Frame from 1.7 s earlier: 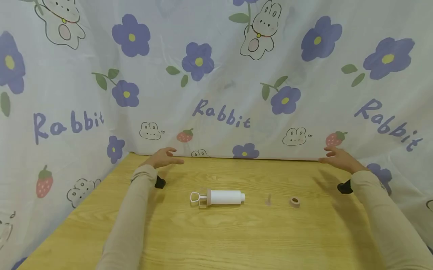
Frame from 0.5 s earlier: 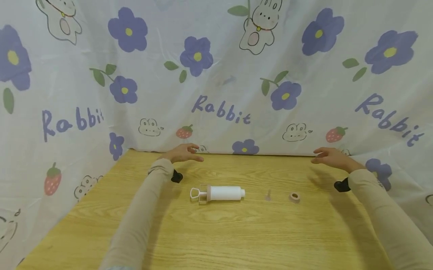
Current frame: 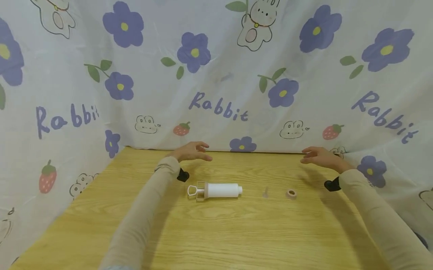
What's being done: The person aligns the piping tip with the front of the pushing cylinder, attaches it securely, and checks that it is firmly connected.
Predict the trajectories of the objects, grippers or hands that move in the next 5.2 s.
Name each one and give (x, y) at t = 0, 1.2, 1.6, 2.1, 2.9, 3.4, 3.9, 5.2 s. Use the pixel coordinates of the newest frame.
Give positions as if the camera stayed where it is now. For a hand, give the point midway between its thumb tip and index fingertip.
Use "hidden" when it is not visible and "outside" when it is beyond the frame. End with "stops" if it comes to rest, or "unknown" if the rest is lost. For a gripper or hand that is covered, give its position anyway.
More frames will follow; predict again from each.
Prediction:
small translucent piping tip: (265, 193) (265, 193) (265, 193) (265, 193) (265, 193) (267, 189) hidden (265, 176)
pink coupler ring: (291, 194) (291, 194) (291, 194) (291, 194) (291, 194) (290, 194) (290, 193) (283, 173)
left hand: (206, 152) (226, 159) (237, 162) (248, 171) (261, 180) (262, 190) (260, 194) (255, 179)
right hand: (294, 156) (286, 171) (281, 175) (276, 181) (274, 187) (276, 194) (279, 196) (272, 172)

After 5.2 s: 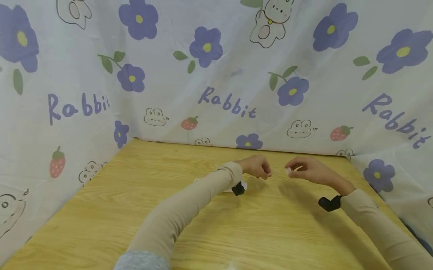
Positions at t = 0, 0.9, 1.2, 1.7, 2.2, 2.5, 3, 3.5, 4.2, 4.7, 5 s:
pink coupler ring: (289, 172) (284, 167) (279, 167) (278, 169) (279, 169) (280, 168) (281, 168) (282, 167) (283, 168) (279, 168) (278, 171)
left hand: (261, 176) (263, 168) (265, 168) (269, 167) (270, 166) (271, 166) (265, 163) (247, 167) (222, 167) (216, 178) (217, 182)
right hand: (279, 170) (275, 165) (271, 165) (268, 166) (270, 166) (270, 166) (272, 165) (273, 164) (274, 166) (270, 166) (269, 169)

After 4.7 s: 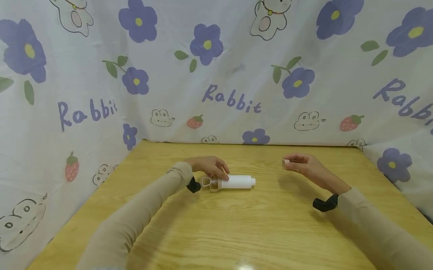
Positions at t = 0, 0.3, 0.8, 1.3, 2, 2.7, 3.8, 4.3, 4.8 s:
white pushing cylinder with plunger: (231, 182) (232, 183) (233, 180) (244, 175) (248, 172) (250, 172) (252, 175) (252, 173) (252, 170)
pink coupler ring: (286, 163) (285, 166) (285, 166) (272, 172) (273, 171) (276, 174) stops
left hand: (222, 175) (224, 179) (226, 178) (236, 173) (240, 170) (243, 170) stops
right hand: (277, 162) (276, 164) (276, 165) (263, 170) (264, 169) (267, 166) stops

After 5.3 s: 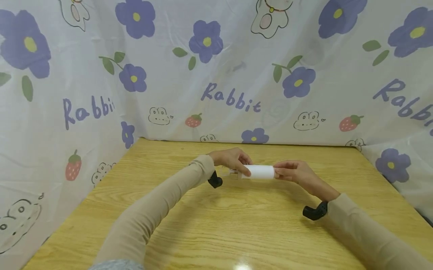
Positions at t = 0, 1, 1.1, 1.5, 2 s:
white pushing cylinder with plunger: (252, 172) (253, 166) (252, 167) (249, 175) (248, 182)
pink coupler ring: (276, 173) (277, 168) (276, 169) (273, 176) (271, 182)
left hand: (245, 171) (235, 164) (234, 164) (231, 170) (231, 176)
right hand: (267, 168) (268, 168) (267, 168) (263, 175) (261, 180)

